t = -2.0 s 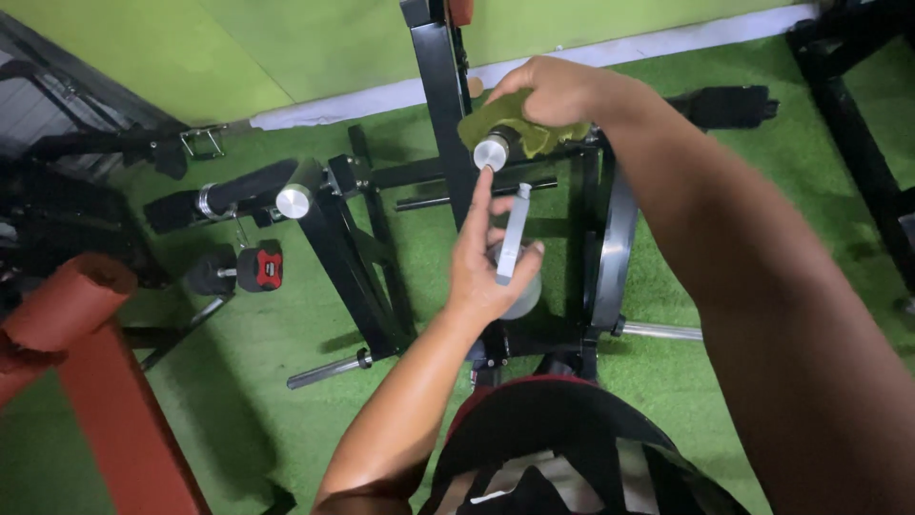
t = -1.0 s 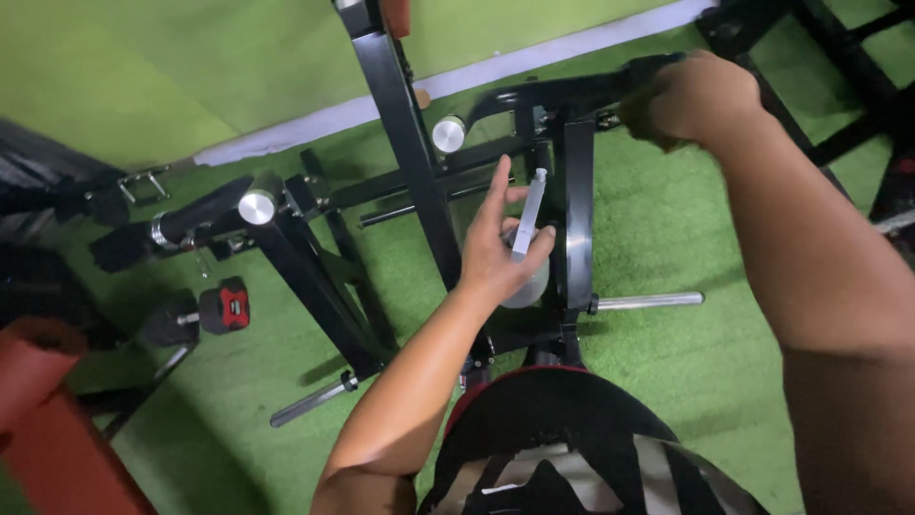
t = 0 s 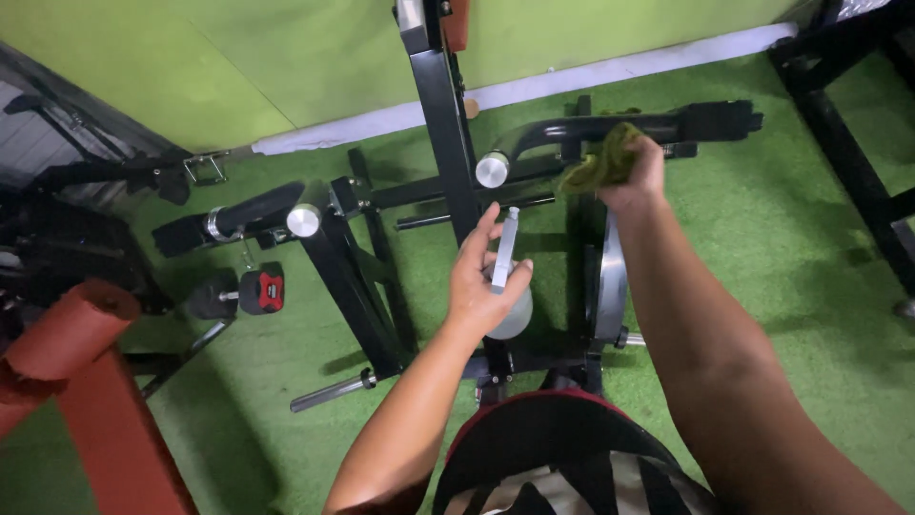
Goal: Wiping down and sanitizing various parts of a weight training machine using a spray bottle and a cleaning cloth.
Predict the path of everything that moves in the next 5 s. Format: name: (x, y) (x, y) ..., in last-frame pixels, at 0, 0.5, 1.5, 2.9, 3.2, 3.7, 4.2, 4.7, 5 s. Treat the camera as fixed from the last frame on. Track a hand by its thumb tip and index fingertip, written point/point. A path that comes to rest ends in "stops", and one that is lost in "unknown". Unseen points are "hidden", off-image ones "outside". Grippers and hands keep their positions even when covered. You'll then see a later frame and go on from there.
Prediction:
translucent white spray bottle: (508, 290) (478, 301) (458, 304) (586, 274) (651, 255) (712, 239) (729, 248) (719, 260) (731, 260)
olive green cleaning cloth: (602, 162) (514, 198) (479, 167) (555, 139) (635, 140) (732, 77) (668, 123) (706, 134) (659, 147)
left hand: (527, 268)/(494, 208) (499, 280)/(464, 218) (482, 283)/(464, 218) (607, 250)/(589, 211) (667, 229)/(643, 194) (729, 206)/(689, 177) (737, 212)/(694, 187) (723, 225)/(678, 204) (738, 226)/(693, 203)
right hand: (628, 144)/(609, 131) (531, 168)/(505, 160) (461, 149)/(484, 137) (539, 100)/(571, 99) (617, 106)/(647, 91) (736, 103)/(752, 57) (666, 135)/(663, 95) (733, 160)/(713, 123) (674, 169)/(650, 140)

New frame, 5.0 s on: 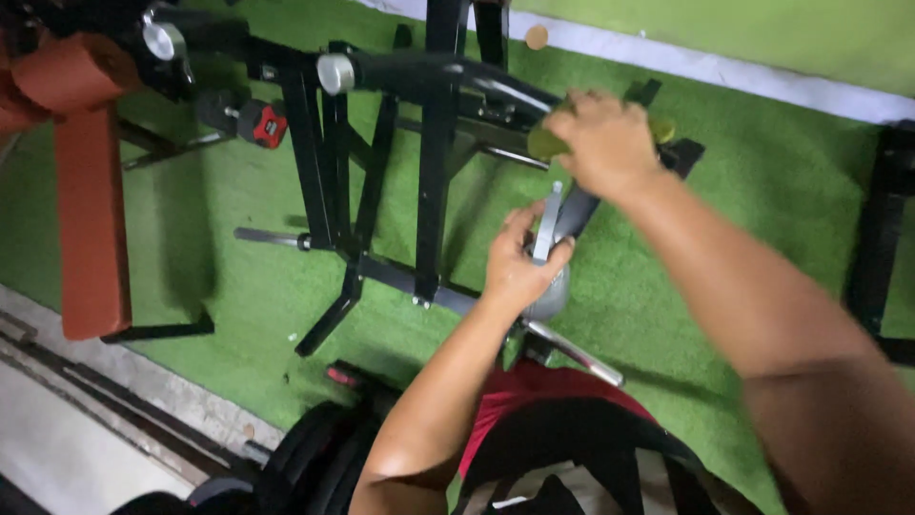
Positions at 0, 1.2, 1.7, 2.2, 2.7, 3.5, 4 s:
translucent white spray bottle: (545, 272) (573, 387) (622, 351) (700, 256) (730, 228) (708, 234) (688, 244)
olive green cleaning cloth: (560, 136) (591, 111) (689, 153) (625, 135) (605, 126) (634, 131) (658, 108)
left hand: (568, 245)/(545, 203) (591, 354)/(557, 317) (639, 315)/(597, 282) (706, 225)/(654, 187) (719, 191)/(654, 166) (705, 199)/(634, 176) (688, 199)/(633, 164)
right hand: (564, 167)/(555, 124) (596, 135)/(611, 92) (695, 163)/(716, 130) (647, 143)/(631, 105) (639, 141)/(624, 116) (652, 139)/(628, 122) (669, 137)/(666, 107)

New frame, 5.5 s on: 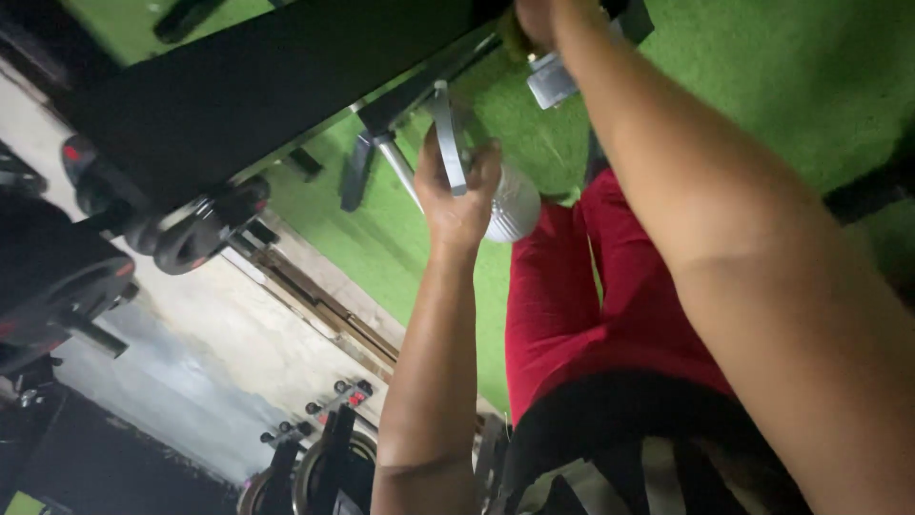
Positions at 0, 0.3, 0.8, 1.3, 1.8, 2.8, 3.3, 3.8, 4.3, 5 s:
translucent white spray bottle: (490, 186) (518, 158) (524, 150) (457, 225) (377, 309) (527, 296) (674, 187) (692, 204) (743, 207) (728, 93)
olive green cleaning cloth: hidden (519, 27) outside outside (74, 194) (546, 90) (570, 83) (567, 83) (621, 58) outside
left hand: (496, 149)/(464, 116) (525, 113)/(497, 84) (533, 107)/(498, 68) (457, 176)/(408, 145) (352, 277)/(284, 254) (523, 267)/(475, 241) (651, 149)/(592, 143) (667, 168)/(608, 170) (715, 173)/(661, 174) (711, 64)/(659, 78)

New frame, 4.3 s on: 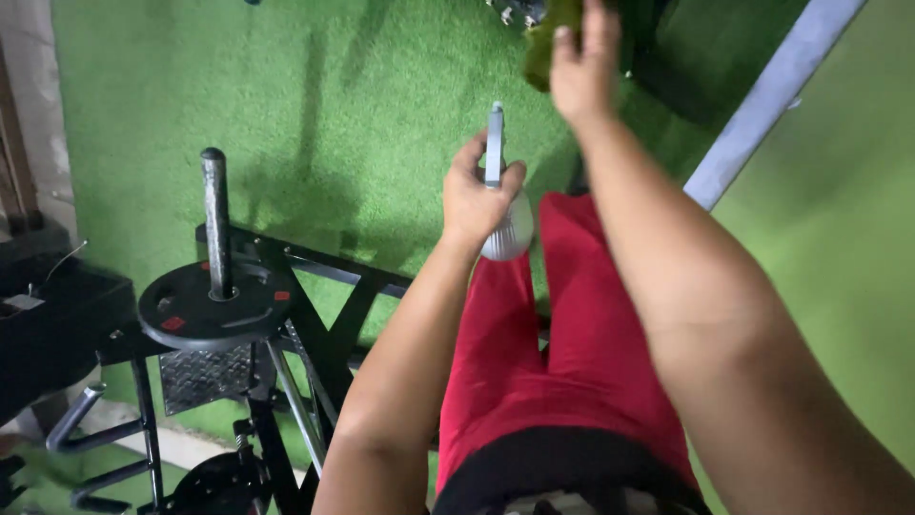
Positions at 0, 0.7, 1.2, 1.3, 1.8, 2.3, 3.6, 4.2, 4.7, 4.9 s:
translucent white spray bottle: (503, 205) (566, 138) (596, 132) (597, 128) (589, 131) (638, 111) outside (618, 17) (618, 101) (627, 89)
olive green cleaning cloth: (549, 46) (624, 19) hidden hidden hidden outside outside outside outside (607, 31)
left hand: (519, 163)/(492, 131) (578, 112)/(553, 83) (608, 105)/(582, 72) (612, 101)/(582, 73) (593, 100)/(563, 74) (643, 77)/(619, 44) outside outside (627, 78)/(612, 43) (625, 82)/(636, 47)
right hand: (568, 31)/outside (632, 27)/outside unknown

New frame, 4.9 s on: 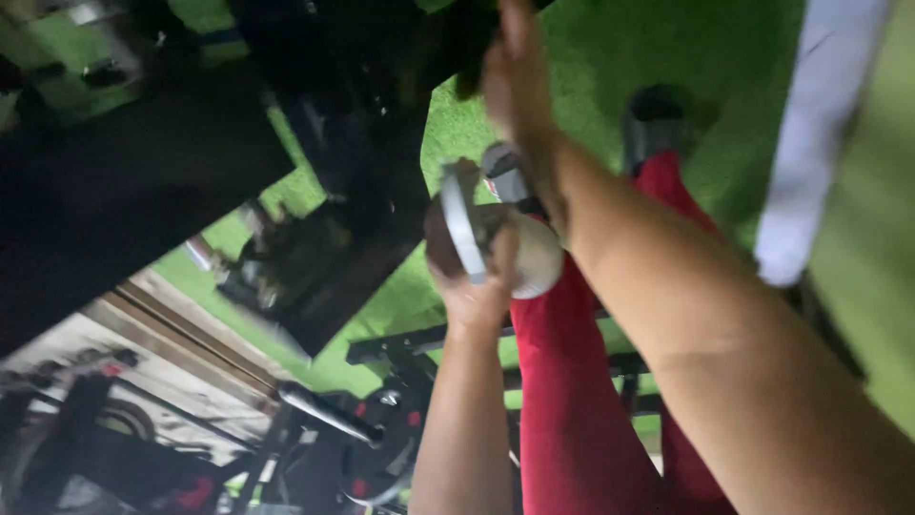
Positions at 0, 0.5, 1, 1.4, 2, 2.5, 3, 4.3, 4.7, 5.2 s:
translucent white spray bottle: (508, 246) (550, 152) (603, 77) (645, 60) (871, 266) (715, 186) outside outside (688, 107) hidden
olive green cleaning cloth: (475, 57) (533, 30) outside outside (890, 28) outside outside outside outside hidden
left hand: (503, 222)/(476, 187) (556, 139)/(542, 101) (614, 62)/(596, 22) (662, 51)/(633, 13) outside/(843, 94) (750, 58)/outside outside outside (683, 7)/outside unknown
right hand: (494, 44)/outside outside outside outside outside outside outside outside outside unknown

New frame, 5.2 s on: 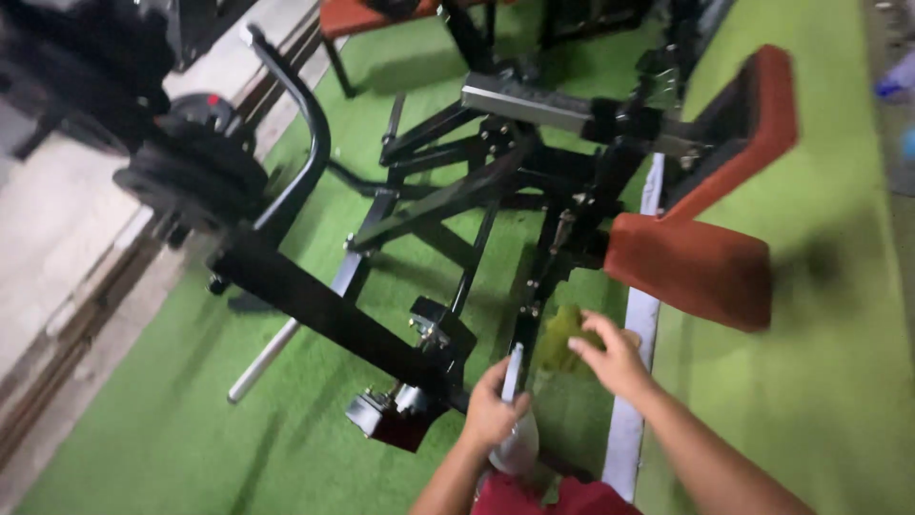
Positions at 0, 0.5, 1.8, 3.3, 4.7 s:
translucent white spray bottle: (513, 422) (551, 337) (717, 200) (650, 276) (742, 232)
olive green cleaning cloth: (563, 340) (774, 213) (691, 204) (672, 247) (755, 68)
left hand: (528, 395)/(517, 359) (580, 316)/(570, 269) (752, 171)/(732, 119) (680, 251)/(676, 231) (768, 209)/(758, 181)
right hand: (574, 345)/(585, 329) (813, 198)/(826, 195) (701, 182)/(686, 171) (681, 250)/(665, 244) (769, 81)/(747, 86)

